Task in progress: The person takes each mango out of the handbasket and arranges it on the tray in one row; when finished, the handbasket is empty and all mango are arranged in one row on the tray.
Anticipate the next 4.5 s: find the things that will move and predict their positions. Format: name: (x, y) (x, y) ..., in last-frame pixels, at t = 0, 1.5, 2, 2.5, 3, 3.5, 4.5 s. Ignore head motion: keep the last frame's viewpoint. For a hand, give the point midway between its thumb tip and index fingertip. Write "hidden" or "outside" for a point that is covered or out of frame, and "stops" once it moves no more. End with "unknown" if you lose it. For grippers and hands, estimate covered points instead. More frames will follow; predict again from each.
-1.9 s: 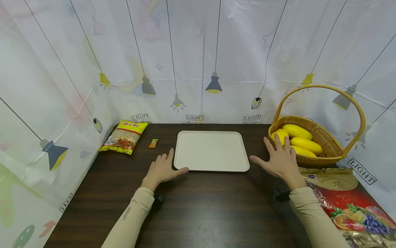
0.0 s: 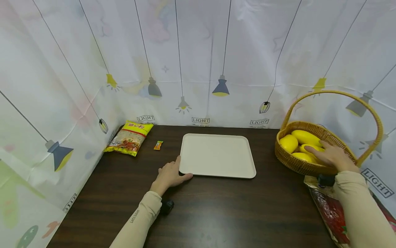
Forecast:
yellow mango: (312, 149) (310, 146) (308, 140) (285, 137) (252, 145) (227, 154) (206, 151)
right hand: (319, 143) (312, 140) (313, 133) (290, 134) (256, 143) (231, 153) (210, 153)

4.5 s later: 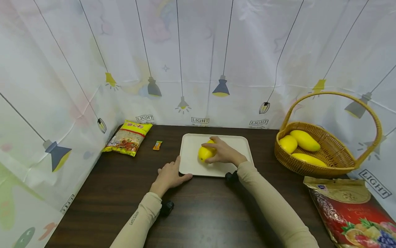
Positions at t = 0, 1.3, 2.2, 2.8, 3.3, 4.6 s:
yellow mango: (206, 152) (187, 147) stops
right hand: (210, 153) (193, 148) (241, 140) (286, 138) (310, 142) (306, 150)

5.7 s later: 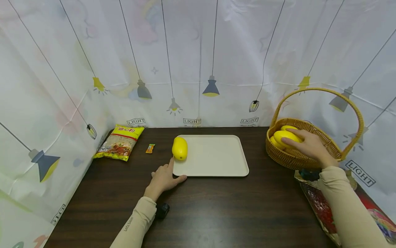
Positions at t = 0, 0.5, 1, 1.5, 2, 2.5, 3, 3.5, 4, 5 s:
yellow mango: (288, 139) (266, 139) (237, 148) (218, 157) (211, 156) (211, 155) (202, 153) (198, 151) stops
right hand: (289, 134) (268, 135) (239, 144) (222, 153) (215, 149) (219, 151) (209, 149) (200, 149) (199, 147) (236, 135)

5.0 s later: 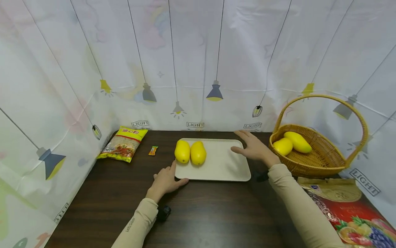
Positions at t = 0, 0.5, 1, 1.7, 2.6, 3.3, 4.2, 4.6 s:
yellow mango: (283, 147) (283, 147) (283, 147) (282, 145) (282, 145) (287, 140) (254, 142) (234, 150)
right hand: (239, 139) (267, 135) (281, 137) (284, 140) (282, 142) (287, 137) (257, 141) (237, 150)

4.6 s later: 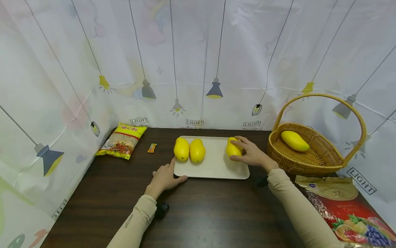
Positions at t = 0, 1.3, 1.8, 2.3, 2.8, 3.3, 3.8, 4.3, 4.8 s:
yellow mango: (234, 149) (214, 153) stops
right hand: (236, 148) (216, 153) (227, 147) (259, 134) (282, 125) (292, 125) (297, 128) (293, 131) (293, 135)

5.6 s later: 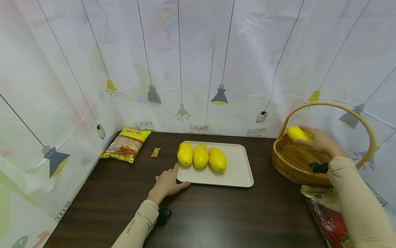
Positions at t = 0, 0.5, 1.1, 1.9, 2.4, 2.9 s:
yellow mango: (299, 136) (295, 136) (264, 147) (240, 159) (236, 160) (234, 161)
right hand: (301, 132) (295, 133) (266, 142) (240, 153) (238, 156) (236, 157)

